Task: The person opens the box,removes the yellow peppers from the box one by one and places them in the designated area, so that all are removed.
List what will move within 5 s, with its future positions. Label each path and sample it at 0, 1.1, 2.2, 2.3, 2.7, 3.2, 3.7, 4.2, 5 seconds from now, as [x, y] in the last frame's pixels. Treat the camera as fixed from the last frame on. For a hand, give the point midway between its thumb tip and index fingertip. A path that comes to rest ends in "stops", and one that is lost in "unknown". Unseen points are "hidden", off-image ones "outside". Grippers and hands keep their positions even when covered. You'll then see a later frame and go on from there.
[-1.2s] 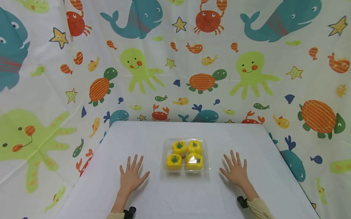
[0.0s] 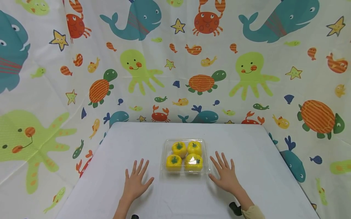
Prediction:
left hand: [148, 171] [155, 167] [153, 167] [154, 168] [156, 169] [158, 170] stops
right hand: [207, 167] [190, 166] [169, 166] [167, 166] [163, 165] [159, 167] [158, 171] stops

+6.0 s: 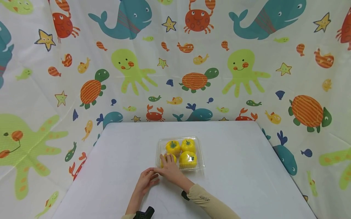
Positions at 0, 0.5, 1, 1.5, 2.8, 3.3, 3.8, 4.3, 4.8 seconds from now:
right hand: [152, 171] [152, 171] [153, 171] [161, 166] [189, 167] [191, 167] stops

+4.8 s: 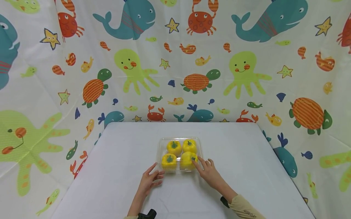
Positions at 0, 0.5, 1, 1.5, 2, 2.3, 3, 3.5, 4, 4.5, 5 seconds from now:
right hand: [194, 168] [194, 167] [193, 167] [194, 168] [194, 167] [194, 165] [192, 167] [190, 164] [190, 162] [190, 164] [195, 166]

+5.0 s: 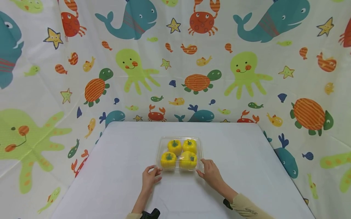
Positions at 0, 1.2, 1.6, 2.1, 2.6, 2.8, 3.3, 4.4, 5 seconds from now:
left hand: [154, 168] [187, 172] [187, 172] [186, 172] [186, 172] [186, 172] [186, 172] [179, 171] [155, 168]
right hand: [195, 166] [201, 171] [200, 171] [199, 172] [199, 171] [200, 171] [200, 171] [199, 166] [200, 153]

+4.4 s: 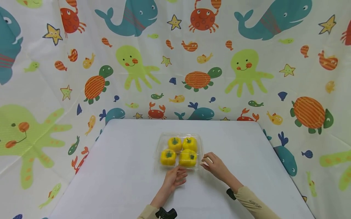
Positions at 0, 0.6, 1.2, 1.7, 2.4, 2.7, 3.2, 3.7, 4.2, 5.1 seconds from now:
left hand: [179, 168] [155, 166] [155, 167] [155, 167] [154, 166] [154, 166] [154, 166] [154, 167] [155, 165] [158, 164]
right hand: [199, 164] [200, 151] [202, 140] [201, 137] [199, 133] [199, 133] [199, 134] [198, 135] [197, 136] [193, 136]

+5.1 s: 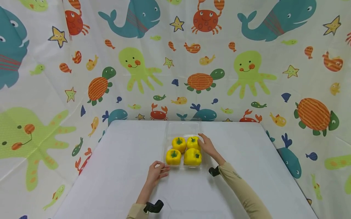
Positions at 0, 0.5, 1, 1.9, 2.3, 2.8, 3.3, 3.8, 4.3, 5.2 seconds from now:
left hand: [161, 165] [159, 159] [171, 152] [176, 155] [177, 156] unknown
right hand: [195, 137] [191, 140] [191, 139] [188, 140] [186, 140] [185, 143] [187, 146] [188, 146] [187, 145] [187, 143]

